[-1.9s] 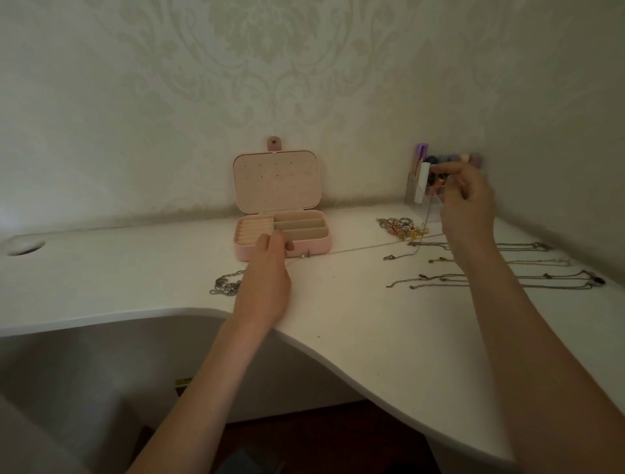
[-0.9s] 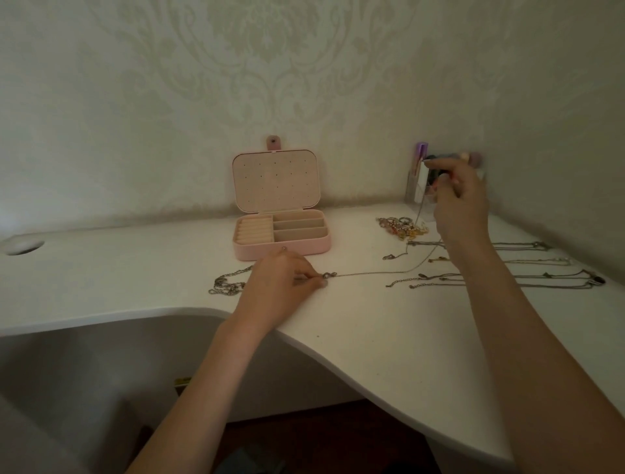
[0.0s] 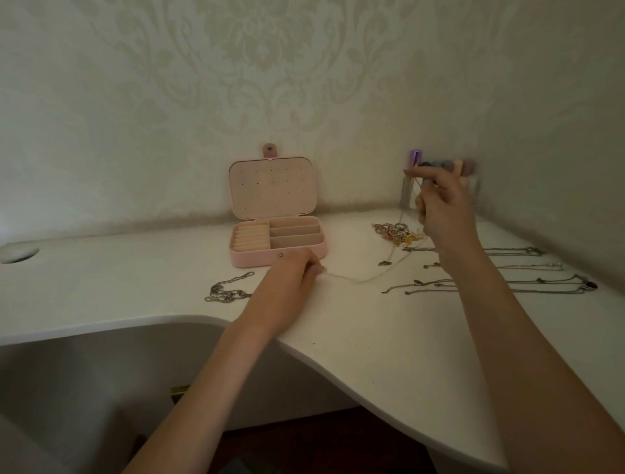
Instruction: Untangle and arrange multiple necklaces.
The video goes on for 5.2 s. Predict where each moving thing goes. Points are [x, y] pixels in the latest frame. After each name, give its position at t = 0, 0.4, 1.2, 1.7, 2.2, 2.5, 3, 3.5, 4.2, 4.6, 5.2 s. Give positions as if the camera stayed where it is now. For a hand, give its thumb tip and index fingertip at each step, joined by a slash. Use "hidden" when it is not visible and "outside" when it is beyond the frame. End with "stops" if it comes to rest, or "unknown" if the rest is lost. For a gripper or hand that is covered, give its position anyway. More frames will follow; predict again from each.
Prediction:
thin silver pendant necklace: [376, 276] [373, 250] [329, 281] [339, 273] [336, 257] [331, 259] [332, 261] [321, 271] [328, 274] [332, 288] [345, 282]
left hand: [318, 262]/[320, 272] [292, 248]/[297, 261] [312, 260]/[309, 263] [317, 272]/[314, 275] [320, 263]/[321, 265] [306, 249]/[305, 249] [301, 250]/[303, 248] [300, 254]/[297, 253] [296, 255]/[294, 248] [294, 253]/[296, 247] [290, 261]/[296, 256]
right hand: [427, 181]/[407, 172] [441, 186]/[419, 177] [312, 268]/[318, 269] [319, 250]/[324, 257] [326, 227]/[328, 238] [326, 228]/[328, 238] [326, 232]/[324, 238] [324, 238]/[317, 254] [314, 252]/[331, 247] [292, 263]/[304, 259] [312, 236]/[315, 241]

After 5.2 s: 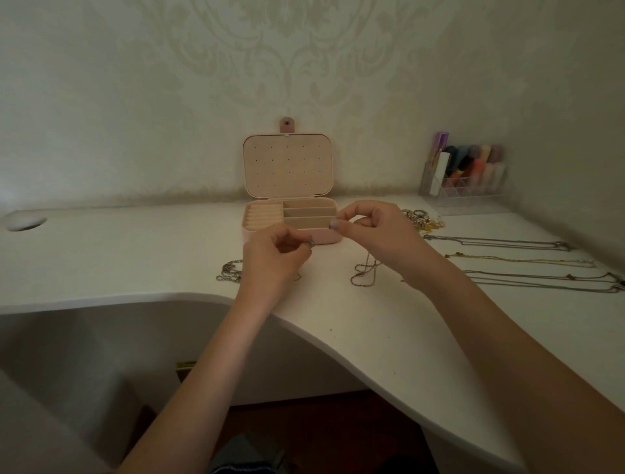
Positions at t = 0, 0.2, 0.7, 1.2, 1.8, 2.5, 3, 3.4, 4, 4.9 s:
thin silver pendant necklace: [364, 268] [365, 266] [360, 258] [360, 261] [357, 251] [497, 246] [557, 313] [567, 308] [559, 301] [529, 296]
tangled bunch of silver chains: [230, 272] [230, 272] [230, 272] [230, 272] [230, 272] [230, 272] [230, 272] [230, 272] [230, 272] [272, 272]
left hand: [306, 243]/[313, 238] [309, 245]/[320, 219] [339, 232]/[344, 230] [304, 216]/[308, 219] [367, 219]/[368, 223] [404, 264]/[419, 266] [458, 294]/[467, 294] [435, 286]/[473, 285] [513, 316]/[486, 268] [262, 271]/[270, 271]
right hand: [332, 217]/[335, 223] [330, 219]/[328, 223] [360, 219]/[352, 198] [368, 249]/[353, 244] [365, 200]/[355, 184] [570, 216]/[580, 203] outside outside outside [281, 267]/[274, 269]

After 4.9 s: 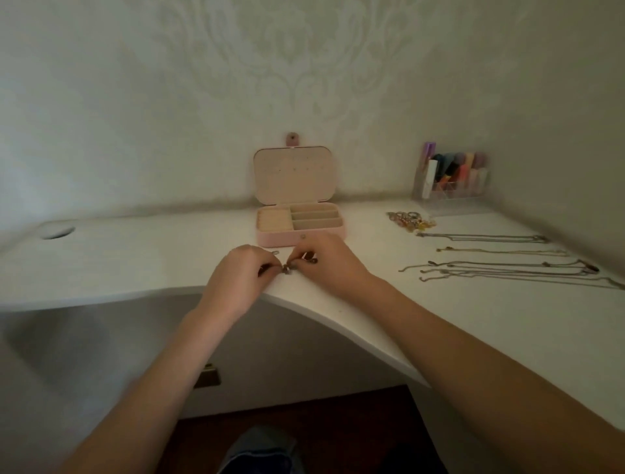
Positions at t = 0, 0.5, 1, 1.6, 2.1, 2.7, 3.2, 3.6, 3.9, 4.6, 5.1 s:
tangled bunch of silver chains: [284, 268] [293, 242] [308, 243] [323, 234] [308, 241] [310, 245] [311, 239] [314, 244] [310, 245] [312, 248] [307, 248]
left hand: [276, 266]/[283, 266] [287, 220]/[291, 230] [301, 221]/[310, 232] [282, 226]/[291, 233] [265, 221]/[281, 227] [297, 228]/[302, 230] [303, 230]/[307, 224] [313, 234]/[313, 232] [312, 236]/[309, 237] [314, 239]/[309, 244] [305, 233]/[303, 236]
right hand: [293, 262]/[286, 264] [295, 238]/[293, 239] [317, 218]/[308, 227] [341, 198]/[351, 223] [315, 226]/[320, 236] [317, 229]/[315, 235] [310, 237]/[311, 239] [311, 239]/[314, 243] [308, 234]/[309, 236] [313, 228]/[310, 240] [311, 232]/[311, 234]

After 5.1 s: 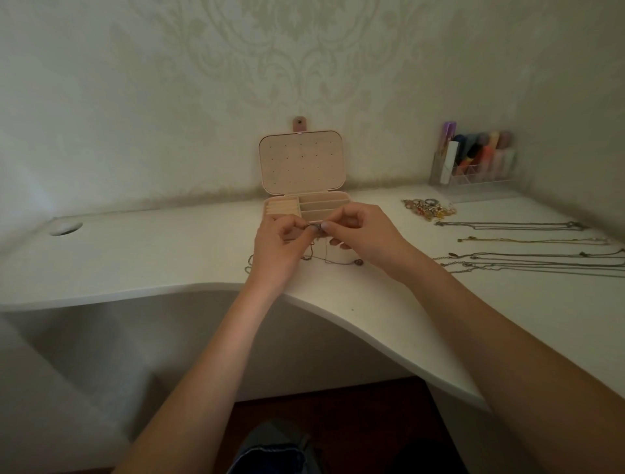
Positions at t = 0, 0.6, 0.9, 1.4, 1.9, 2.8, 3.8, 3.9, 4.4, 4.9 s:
left hand: [314, 225]/[313, 228] [321, 233]/[319, 232] [322, 238]/[320, 239] [327, 230]/[327, 229] [312, 225]/[318, 232] [324, 228]/[322, 239] [317, 228]/[322, 229] [311, 226]/[312, 228] [302, 221]/[302, 227] [292, 210]/[287, 214]
right hand: [321, 224]/[321, 226] [324, 227]/[323, 227] [324, 228]/[324, 224] [321, 227]/[328, 215] [318, 232]/[312, 219] [324, 225]/[327, 231] [323, 221]/[321, 227] [323, 220]/[320, 226] [324, 214]/[318, 226] [323, 210]/[323, 218]

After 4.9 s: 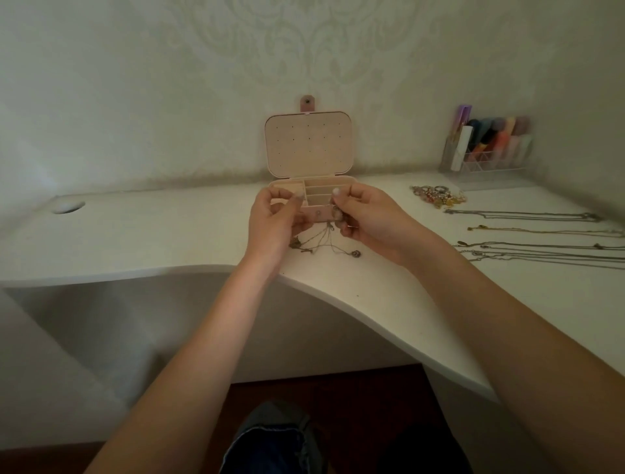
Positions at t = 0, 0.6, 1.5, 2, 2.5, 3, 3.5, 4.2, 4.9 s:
tangled bunch of silver chains: [327, 229] [347, 225] [337, 233] [360, 229] [344, 227] [343, 231] [342, 237] [337, 241] [336, 244]
left hand: [298, 193]/[293, 197] [311, 182]/[321, 194] [321, 193]/[323, 195] [315, 193]/[315, 196] [317, 179]/[331, 198] [338, 208]/[342, 203] [343, 215]/[334, 227] [334, 215]/[317, 213] [332, 220]/[311, 213]
right hand: [330, 194]/[330, 202] [350, 167]/[349, 175] [332, 208]/[334, 196] [369, 186]/[363, 185] [363, 174]/[355, 181] [348, 175]/[353, 205] [351, 199]/[346, 215] [337, 215]/[338, 218] [345, 207]/[341, 208]

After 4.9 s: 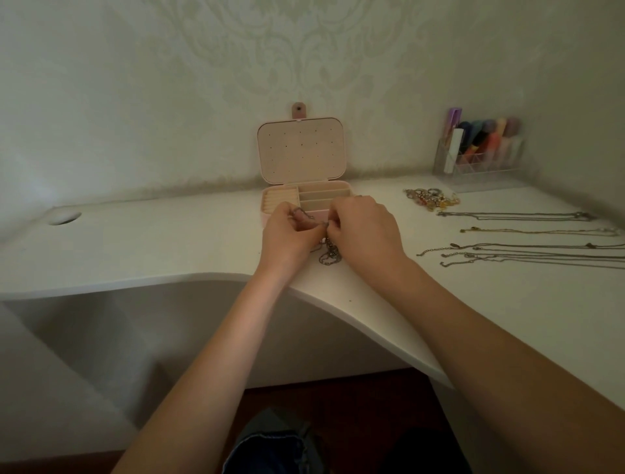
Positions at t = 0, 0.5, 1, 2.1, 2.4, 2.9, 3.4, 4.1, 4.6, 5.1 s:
tangled bunch of silver chains: [329, 249] [329, 244] [328, 239] [325, 244] [327, 244] [325, 246] [325, 243] [310, 239] [310, 234] [296, 234]
left hand: [324, 225]/[303, 219] [319, 227]/[304, 220] [300, 205]/[301, 214] [324, 216]/[323, 218] [323, 221]/[319, 218] [317, 218]/[317, 220] [318, 214]/[320, 219] [296, 213]/[297, 209] [301, 220]/[291, 209] [270, 196]/[285, 209]
right hand: [337, 213]/[333, 213] [332, 217]/[332, 219] [334, 203]/[332, 210] [328, 211]/[325, 211] [334, 207]/[333, 208] [327, 211]/[327, 211] [332, 214]/[336, 205] [323, 219]/[328, 220] [353, 180]/[354, 198] [403, 155]/[386, 195]

